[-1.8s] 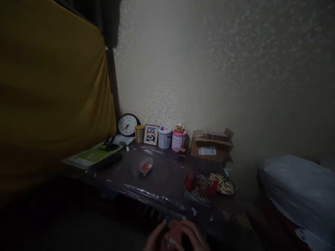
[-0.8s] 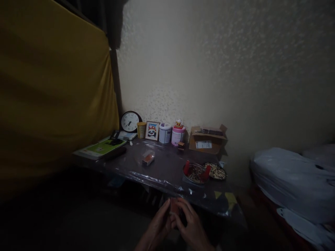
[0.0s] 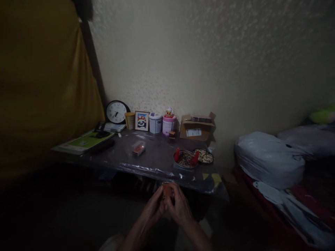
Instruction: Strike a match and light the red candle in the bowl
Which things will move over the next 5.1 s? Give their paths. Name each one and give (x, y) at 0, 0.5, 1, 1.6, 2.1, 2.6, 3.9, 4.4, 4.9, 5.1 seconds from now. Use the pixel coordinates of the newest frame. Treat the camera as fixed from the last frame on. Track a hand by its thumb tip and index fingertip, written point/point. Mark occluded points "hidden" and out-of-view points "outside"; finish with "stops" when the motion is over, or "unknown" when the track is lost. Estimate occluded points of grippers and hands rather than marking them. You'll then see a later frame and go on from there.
small red-brown matchbox: (167, 191) (167, 194) (168, 198) (165, 201) stops
left hand: (163, 187)/(169, 186) (164, 188)/(170, 188) (166, 191)/(172, 192) (165, 193)/(170, 194) (166, 192)/(171, 194) (165, 193)/(170, 188) (165, 194)/(167, 195) stops
right hand: (170, 195)/(166, 187) (173, 188)/(172, 186) (173, 187)/(173, 190) (173, 195)/(169, 197) (173, 196)/(171, 199) (178, 193)/(173, 195) (176, 195)/(174, 195) (177, 196)/(171, 189) stops

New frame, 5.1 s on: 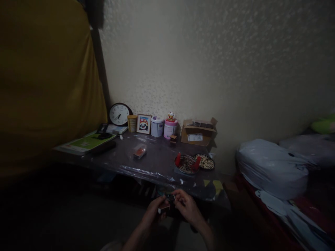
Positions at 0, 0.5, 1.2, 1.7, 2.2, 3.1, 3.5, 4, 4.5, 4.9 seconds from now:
small red-brown matchbox: (164, 207) (165, 205) (170, 199) (170, 197) (170, 196) (171, 192) (172, 191) (172, 192) (175, 188) (158, 195)
wooden matchstick: (174, 198) (180, 190) (183, 188) (178, 190) (174, 194) hidden hidden hidden (183, 185) (193, 177)
left hand: (166, 195)/(167, 203) (166, 194)/(168, 200) (167, 198)/(168, 193) (165, 196)/(167, 192) (166, 196)/(167, 193) (167, 193)/(171, 192) (169, 191)/(171, 192) (169, 192)/(172, 191) (170, 189)/(172, 187) (154, 196)/(158, 194)
right hand: (175, 201)/(172, 196) (178, 193)/(179, 189) (186, 186)/(186, 186) (181, 190)/(180, 191) (176, 194)/(173, 194) (178, 193)/(174, 193) (179, 192)/(175, 191) (181, 191)/(176, 190) (187, 187)/(183, 186) (198, 180)/(195, 181)

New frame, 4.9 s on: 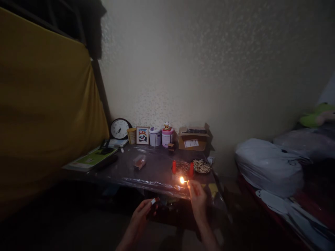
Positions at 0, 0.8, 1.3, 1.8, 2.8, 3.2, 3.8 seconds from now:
small red-brown matchbox: (155, 202) (147, 209) stops
wooden matchstick: (185, 181) (182, 175) (181, 168) (178, 162) stops
left hand: (151, 202)/(155, 201) (143, 212)/(147, 209) (142, 212)/(146, 210) (142, 209)/(147, 209) stops
right hand: (190, 184)/(188, 185) (187, 177)/(186, 177) (184, 170)/(184, 170) (181, 164)/(181, 165) (179, 163)/(180, 163) stops

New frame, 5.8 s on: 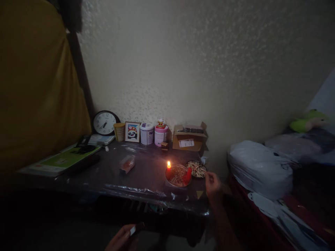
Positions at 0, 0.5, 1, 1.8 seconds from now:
right hand: (206, 174)/(205, 174) (144, 237)/(142, 232) (144, 243)/(143, 239) (145, 242)/(145, 232)

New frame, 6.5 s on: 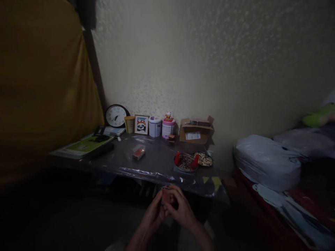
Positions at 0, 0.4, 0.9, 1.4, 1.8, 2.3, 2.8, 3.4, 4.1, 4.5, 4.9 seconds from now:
small red-brown matchbox: (166, 197) (169, 202) (169, 204) (167, 208) (167, 208) (167, 208) (166, 204) stops
left hand: (164, 192)/(169, 191) (167, 195)/(173, 193) (168, 196)/(174, 198) (167, 199)/(172, 197) (167, 197)/(172, 197) (169, 199)/(173, 196) (166, 195)/(171, 191) stops
right hand: (169, 203)/(166, 192) (175, 192)/(174, 196) (175, 194)/(171, 195) (174, 199)/(170, 200) (173, 200)/(170, 201) (175, 202)/(174, 205) (180, 195)/(175, 197) (177, 194)/(177, 199) (173, 198)/(173, 201) stops

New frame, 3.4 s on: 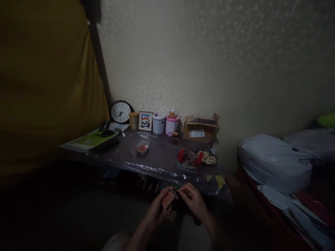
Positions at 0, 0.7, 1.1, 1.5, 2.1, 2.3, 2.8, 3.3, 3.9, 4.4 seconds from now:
small red-brown matchbox: (169, 199) (169, 200) (169, 200) (169, 201) (168, 201) (168, 200) (166, 199) (167, 197) (170, 194) (173, 191)
wooden matchstick: (177, 191) (173, 193) (173, 193) (173, 193) (173, 193) (173, 193) (172, 192) (180, 184) (181, 186) (178, 187)
right hand: (180, 191)/(179, 195) (176, 194)/(176, 197) (176, 194)/(176, 198) (175, 194)/(175, 198) (176, 194)/(176, 198) (175, 194)/(176, 198) (174, 193)/(174, 196) (180, 186)/(180, 184) (185, 183)/(184, 185) (180, 187)/(179, 190)

